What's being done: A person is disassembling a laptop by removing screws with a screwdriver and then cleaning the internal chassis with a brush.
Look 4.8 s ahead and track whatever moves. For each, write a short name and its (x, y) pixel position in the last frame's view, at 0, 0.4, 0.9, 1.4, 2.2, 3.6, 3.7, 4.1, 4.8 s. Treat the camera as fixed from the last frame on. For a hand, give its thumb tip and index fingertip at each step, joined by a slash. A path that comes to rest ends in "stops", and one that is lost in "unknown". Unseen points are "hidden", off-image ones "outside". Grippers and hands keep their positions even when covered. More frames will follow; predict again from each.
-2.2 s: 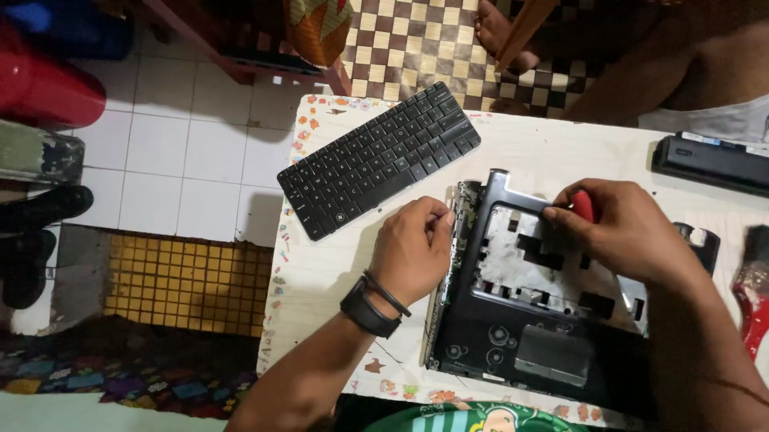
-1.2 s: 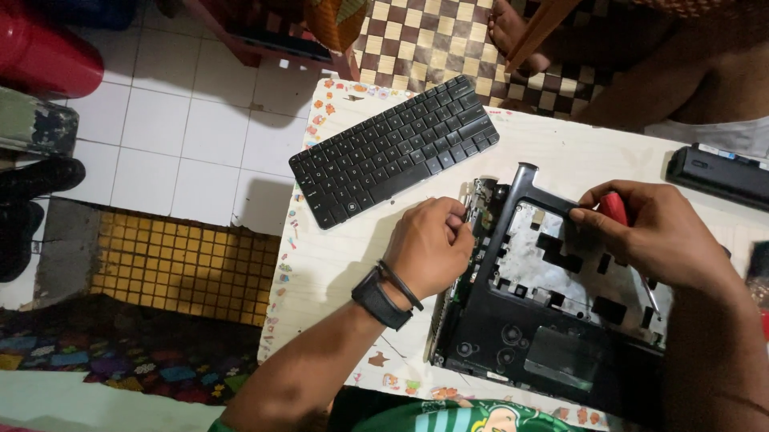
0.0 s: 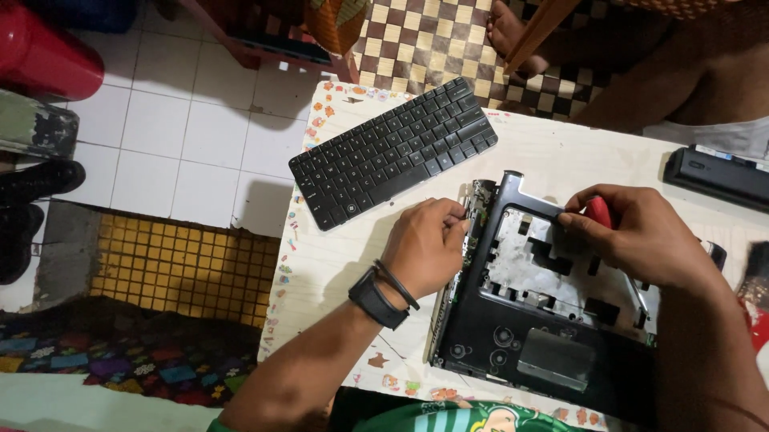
red-handled screwdriver: (610, 235) (611, 235) (596, 232) (581, 231) (594, 199) (560, 199) (559, 199) (556, 200) (561, 207)
left hand: (462, 225)/(462, 220) (460, 225)/(462, 225) (463, 222)/(461, 232) (483, 237)/(467, 221) (480, 237)/(470, 225) (490, 239)/(468, 222) (490, 240)/(469, 219) (490, 240)/(469, 220) (487, 220)/(467, 224)
right hand: (563, 218)/(565, 227) (562, 220)/(564, 225) (551, 220)/(551, 224) (537, 219)/(540, 224) (603, 162)/(598, 156) (583, 175)/(585, 170) (580, 176)/(582, 170) (577, 178)/(578, 172) (574, 190)/(581, 177)

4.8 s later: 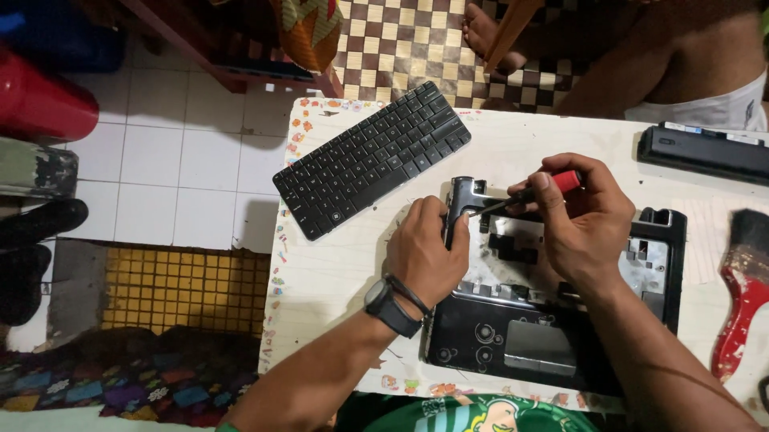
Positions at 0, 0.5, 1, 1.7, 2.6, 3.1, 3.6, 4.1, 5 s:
red-handled screwdriver: (527, 196) (533, 196) (528, 198) (525, 200) (523, 202) (522, 204) (522, 204) (522, 205) (517, 208)
left hand: (463, 216)/(445, 222) (461, 217)/(444, 224) (460, 217)/(444, 223) (458, 218)/(443, 224) (458, 222)/(445, 217) (458, 221)/(447, 217) (458, 219)/(446, 217) (457, 218)/(446, 216) (449, 207)/(446, 219)
right hand: (537, 178)/(542, 165) (547, 177)/(554, 165) (536, 184)/(543, 170) (531, 188)/(542, 173) (526, 192)/(536, 172) (524, 198)/(536, 176) (525, 196)/(536, 176) (522, 201)/(531, 178) (508, 207)/(510, 185)

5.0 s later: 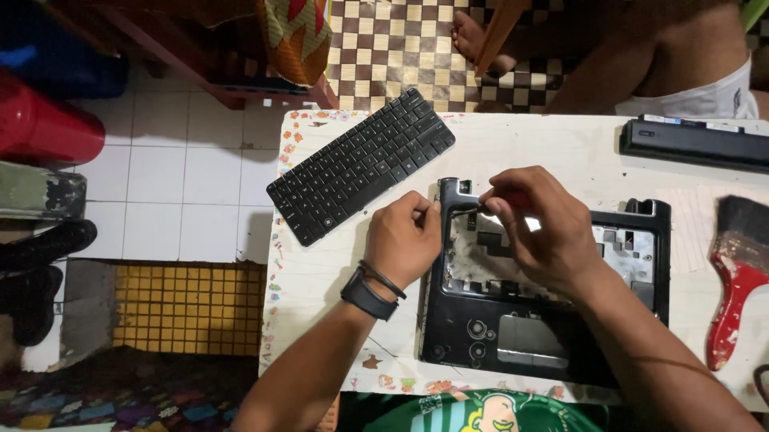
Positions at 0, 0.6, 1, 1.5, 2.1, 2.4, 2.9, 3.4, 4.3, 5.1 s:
red-handled screwdriver: (495, 203) (469, 201) (467, 206) (473, 204) (483, 202) (472, 206) (466, 208) (451, 206) hidden (455, 204)
left hand: (435, 206)/(433, 218) (440, 206)/(453, 196) (460, 214)/(467, 205) (461, 221)/(467, 218) (450, 222)/(480, 210) (468, 233)/(478, 195) (463, 225)/(473, 199) (445, 224)/(440, 177) (453, 228)/(435, 216) (449, 228)/(437, 204)
right hand: (487, 202)/(487, 181) (474, 213)/(464, 197) (453, 215)/(463, 197) (446, 202)/(499, 226) (447, 210)/(508, 215) (463, 214)/(488, 205) (464, 215)/(473, 207) (467, 213)/(469, 207) (465, 226)/(450, 202) (471, 214)/(468, 206)

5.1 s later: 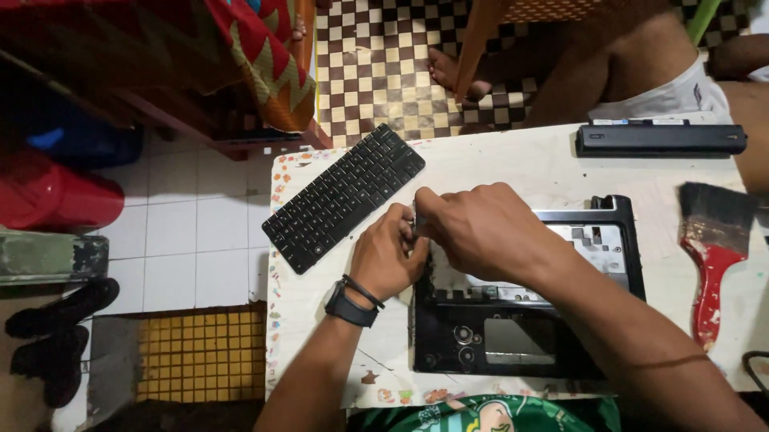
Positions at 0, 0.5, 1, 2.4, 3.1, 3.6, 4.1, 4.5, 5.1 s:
black laptop palm-rest cover: (526, 292) (526, 292) (526, 292) (523, 288) (512, 282) stops
red-handled screwdriver: (419, 218) (415, 224) (415, 224) (675, 212) (666, 211) (653, 216) (649, 217) (648, 216) (656, 215)
left hand: (424, 242)/(412, 222) (425, 241)/(412, 222) (426, 242)/(412, 221) (419, 230)/(410, 229) (407, 217)/(398, 230) (529, 354)/(505, 269) (516, 384)/(498, 299) (530, 387)/(503, 303) (541, 397)/(506, 300)
right hand: (434, 226)/(432, 219) (435, 219)/(430, 223) (439, 225)/(420, 214) (681, 226)/(682, 205) (682, 226)/(668, 210) (667, 227)/(652, 214) (662, 227)/(650, 215) (662, 226)/(649, 212) (669, 227)/(665, 219)

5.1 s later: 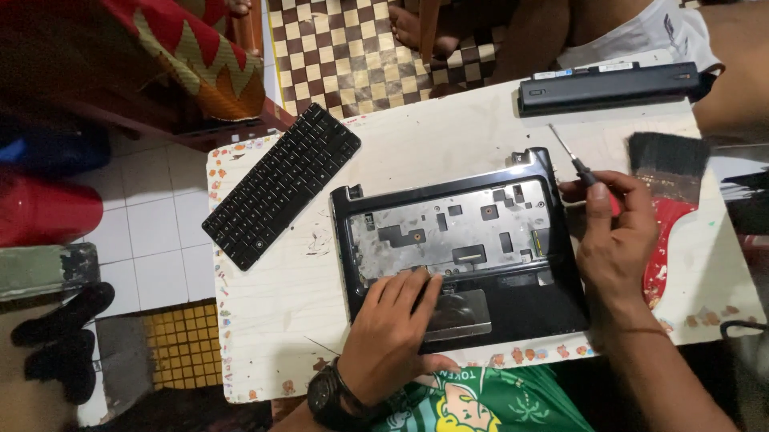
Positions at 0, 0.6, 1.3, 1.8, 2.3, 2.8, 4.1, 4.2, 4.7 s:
red-handled screwdriver: (585, 174) (583, 188) (565, 238) (504, 270) (501, 274) (518, 270) (498, 251) (464, 237) (365, 200)
left hand: (469, 372)/(437, 278) (468, 353)/(441, 279) (465, 354)/(442, 281) (464, 357)/(442, 283) (464, 352)/(439, 281) (465, 353)/(438, 281) (333, 233)/(338, 207) (328, 210)/(337, 192) (329, 207)/(341, 194)
right hand: (597, 186)/(594, 177) (597, 191)/(598, 186) (582, 227)/(575, 222) (505, 270)/(509, 259) (501, 279)/(503, 266) (527, 273)/(527, 258) (508, 255)/(507, 241) (470, 239)/(468, 227) (348, 203)/(358, 200)

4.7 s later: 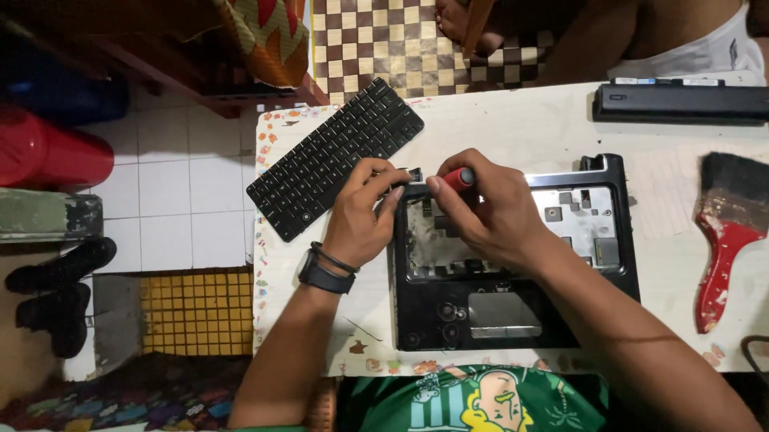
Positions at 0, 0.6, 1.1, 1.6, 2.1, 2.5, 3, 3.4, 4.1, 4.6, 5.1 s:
red-handled screwdriver: (449, 184) (433, 183) (423, 183) (446, 176) (413, 189) (405, 186) (396, 189) (406, 185) (393, 191) (402, 186) (410, 181)
left hand: (395, 187)/(410, 175) (395, 187)/(408, 178) (394, 192)/(407, 180) (393, 191)/(406, 179) (402, 213)/(411, 197) (409, 202)/(409, 212) (404, 201)/(408, 207) (403, 198)/(407, 207) (409, 203)/(403, 202) (398, 214)/(409, 198) (414, 194)/(401, 193)
right hand: (432, 184)/(439, 182) (421, 186)/(426, 182) (412, 194)/(418, 185) (432, 177)/(437, 178) (410, 203)/(410, 189) (406, 191)/(411, 183) (396, 208)/(401, 195) (406, 195)/(413, 187) (403, 198)/(390, 198) (384, 216)/(378, 145) (399, 192)/(401, 168)

